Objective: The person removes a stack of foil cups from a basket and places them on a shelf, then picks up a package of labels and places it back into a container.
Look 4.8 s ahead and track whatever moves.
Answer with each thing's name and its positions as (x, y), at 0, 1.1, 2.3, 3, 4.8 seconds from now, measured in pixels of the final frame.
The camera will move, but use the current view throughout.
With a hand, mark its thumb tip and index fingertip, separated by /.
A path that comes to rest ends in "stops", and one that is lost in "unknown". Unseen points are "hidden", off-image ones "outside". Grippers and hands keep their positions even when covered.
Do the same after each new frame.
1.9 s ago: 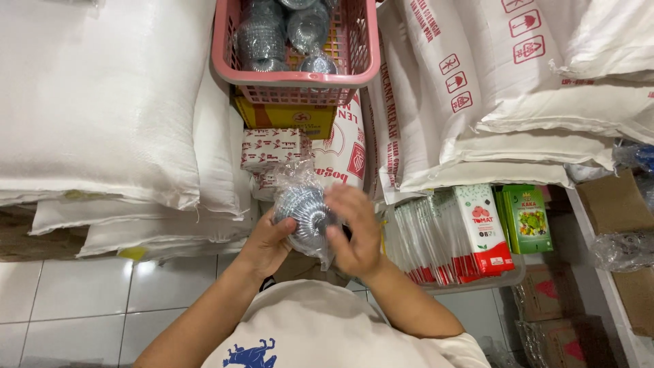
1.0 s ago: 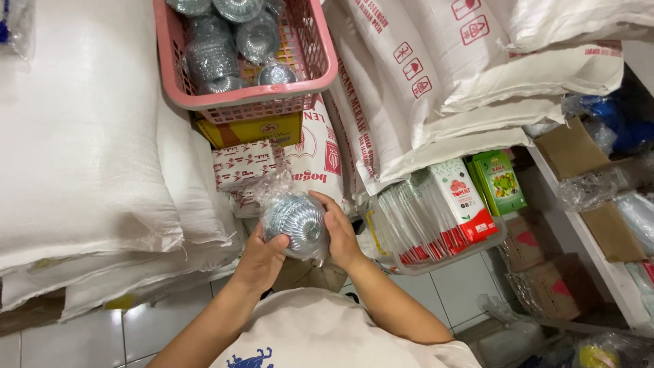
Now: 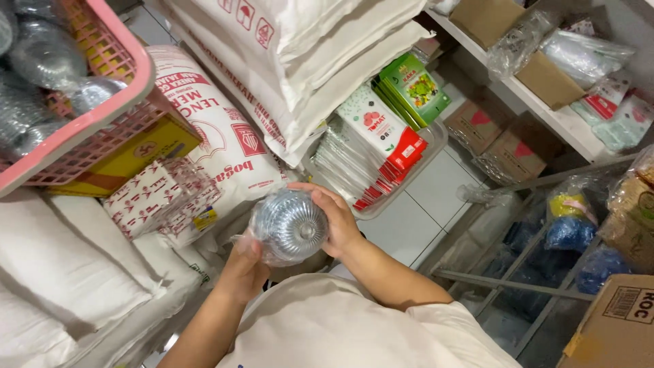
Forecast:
plastic-wrapped stack of foil cups: (289, 226) (424, 165) (529, 35) outside hidden
left hand: (253, 242)/(277, 206) (407, 166)/(409, 159) (528, 34)/(515, 38) outside unknown
right hand: (317, 191)/(290, 187) (439, 128)/(414, 123) (614, 9)/outside outside unknown

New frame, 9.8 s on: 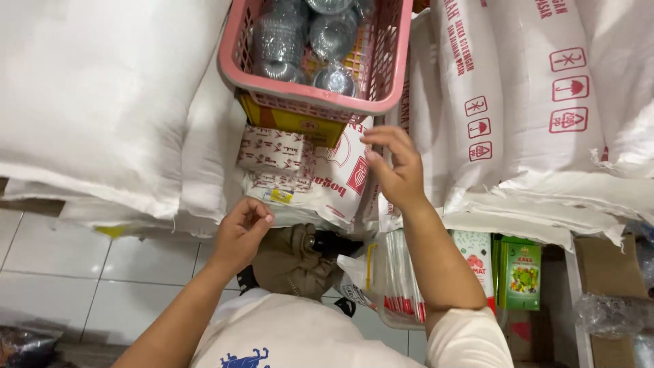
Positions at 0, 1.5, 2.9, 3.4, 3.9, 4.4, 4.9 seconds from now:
plastic-wrapped stack of foil cups: (334, 82) (280, 164) (270, 218) (195, 208) (206, 201) (235, 188) (274, 211)
left hand: (272, 218)/(266, 218) (247, 187)/(272, 164) (245, 232)/(274, 200) (197, 221)/(219, 191) (191, 225)/(214, 187) (220, 209)/(231, 180) (233, 189)/(256, 184)
right hand: (371, 155)/(366, 141) (296, 181)/(296, 121) (295, 185)/(275, 176) (209, 203)/(194, 184) (261, 185)/(244, 154) (286, 176)/(258, 171) (302, 188)/(288, 181)

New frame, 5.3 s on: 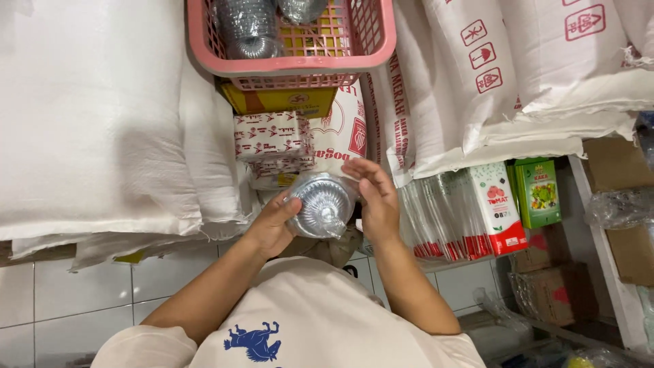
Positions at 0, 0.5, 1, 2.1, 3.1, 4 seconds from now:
plastic-wrapped stack of foil cups: (321, 204) (350, 214) (400, 261) (489, 303) (586, 244) (620, 235)
left hand: (295, 202)/(315, 187) (326, 217)/(339, 198) (392, 249)/(393, 237) (485, 297)/(481, 278) (578, 234)/(564, 227) (627, 226)/(609, 225)
right hand: (356, 183)/(350, 163) (395, 208)/(379, 183) (429, 242)/(409, 237) (529, 297)/(504, 274) (621, 241)/(606, 226) outside

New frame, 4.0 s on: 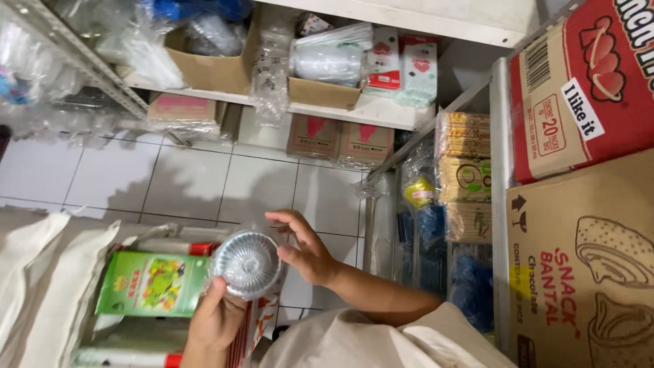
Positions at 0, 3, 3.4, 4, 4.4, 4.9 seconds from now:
right hand: (279, 251)/(267, 216) outside outside outside outside (262, 78)/(250, 73)

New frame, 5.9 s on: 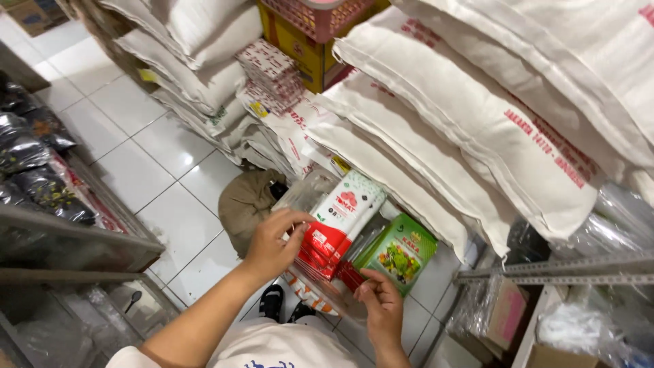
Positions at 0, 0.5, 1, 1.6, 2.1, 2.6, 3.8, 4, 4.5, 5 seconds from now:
left hand: (303, 227)/(310, 220) (311, 234)/(322, 223) (300, 170)/(309, 167) (226, 78)/(236, 78) (231, 50)/(242, 48) outside outside outside outside outside/(219, 2)
right hand: (362, 285)/(362, 272) (343, 246)/(338, 235) (332, 196)/(330, 188) (246, 101)/(240, 93) (260, 83)/(253, 74) outside outside outside outside outside

